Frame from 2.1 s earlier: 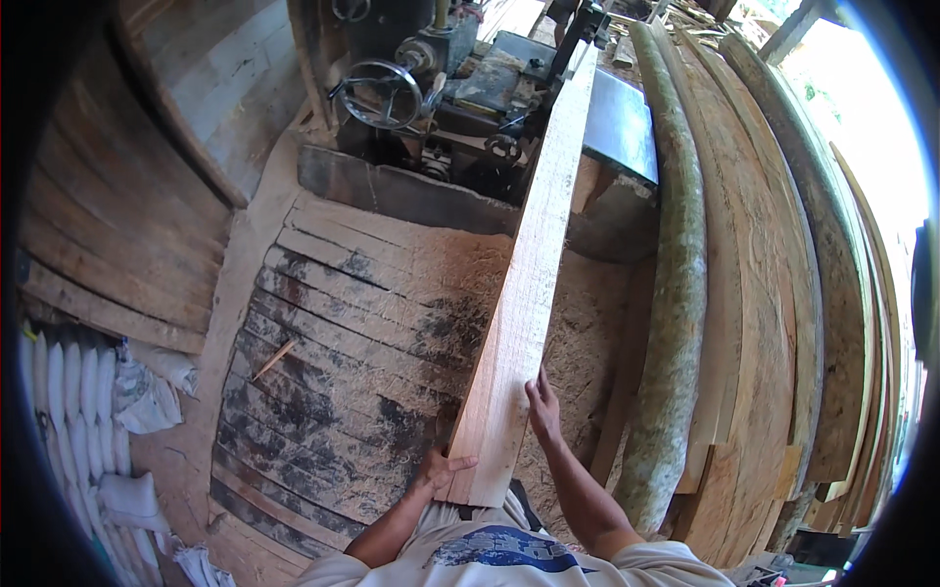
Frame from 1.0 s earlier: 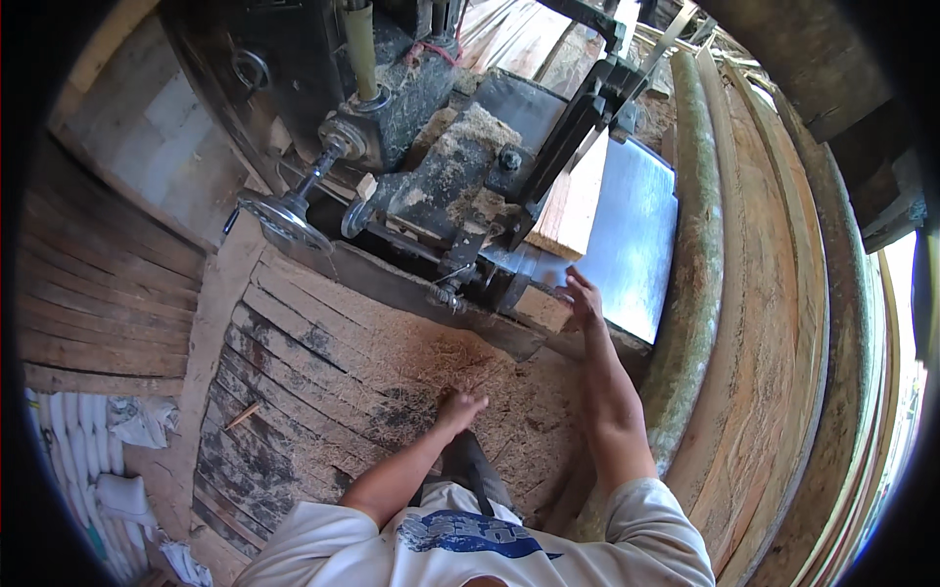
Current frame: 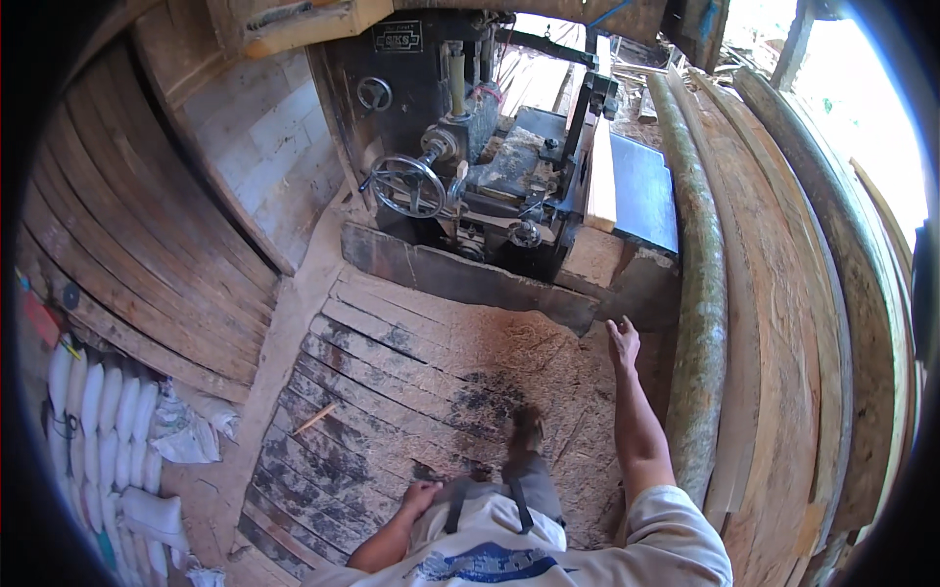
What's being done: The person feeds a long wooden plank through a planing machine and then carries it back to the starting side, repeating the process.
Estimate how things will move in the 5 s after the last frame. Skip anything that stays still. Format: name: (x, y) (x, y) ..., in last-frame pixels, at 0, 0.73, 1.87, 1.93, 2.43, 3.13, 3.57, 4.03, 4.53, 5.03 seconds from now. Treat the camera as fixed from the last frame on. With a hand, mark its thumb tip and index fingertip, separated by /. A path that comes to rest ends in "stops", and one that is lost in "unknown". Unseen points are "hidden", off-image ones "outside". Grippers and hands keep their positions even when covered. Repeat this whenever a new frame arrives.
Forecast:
long pale wooden plank: (601, 169) (515, 458) outside outside outside outside (462, 528) (532, 352) (563, 247) (587, 193)
left hand: (440, 488)/(434, 492) outside unknown
right hand: (608, 321)/(623, 316) (485, 553)/(507, 533) outside outside outside outside (465, 559)/(482, 541) (525, 431)/(538, 417) (542, 393)/(558, 375) (586, 231)/(588, 238)

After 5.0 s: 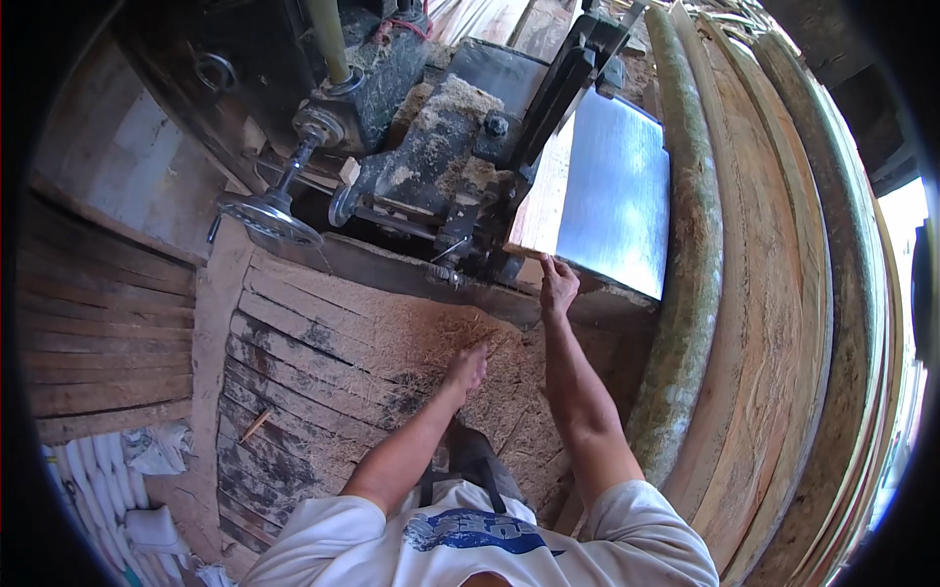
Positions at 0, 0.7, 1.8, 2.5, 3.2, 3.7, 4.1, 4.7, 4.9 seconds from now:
long pale wooden plank: (546, 191) (576, 125) (463, 547) outside outside outside outside (407, 556) (427, 502)
left hand: (481, 347)/(478, 364) (370, 457)/(367, 460) outside outside outside outside outside outside outside
right hand: (539, 256)/(540, 260) (508, 409)/(510, 410) outside outside outside outside outside outside (412, 571)/(420, 551)

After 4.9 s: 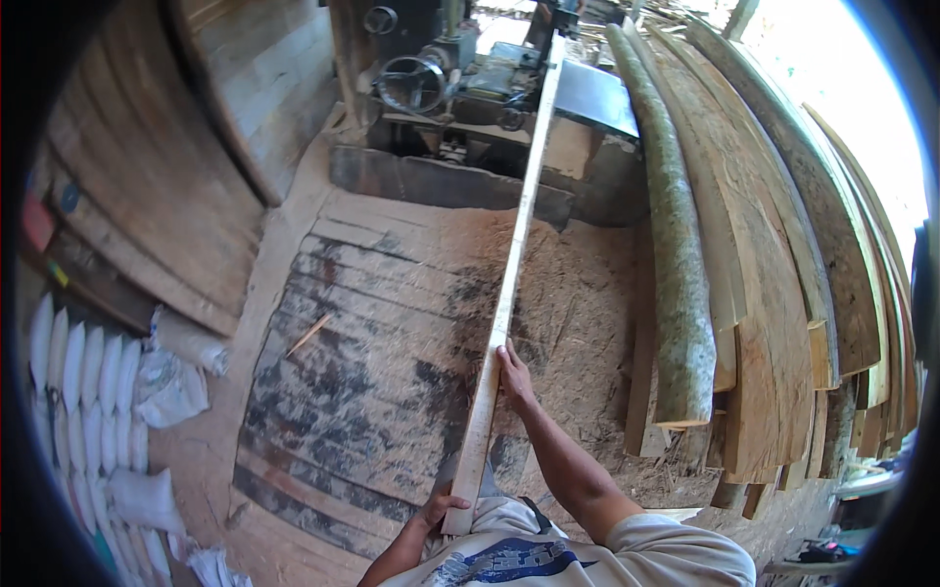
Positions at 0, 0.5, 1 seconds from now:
long pale wooden plank: (514, 264) (530, 178) (541, 115)
left hand: (465, 505)/(475, 494) (508, 311)/(517, 316) (531, 141)/(533, 153)
right hand: (502, 349)/(508, 337) (535, 285)/(535, 280) (543, 159)/(546, 161)

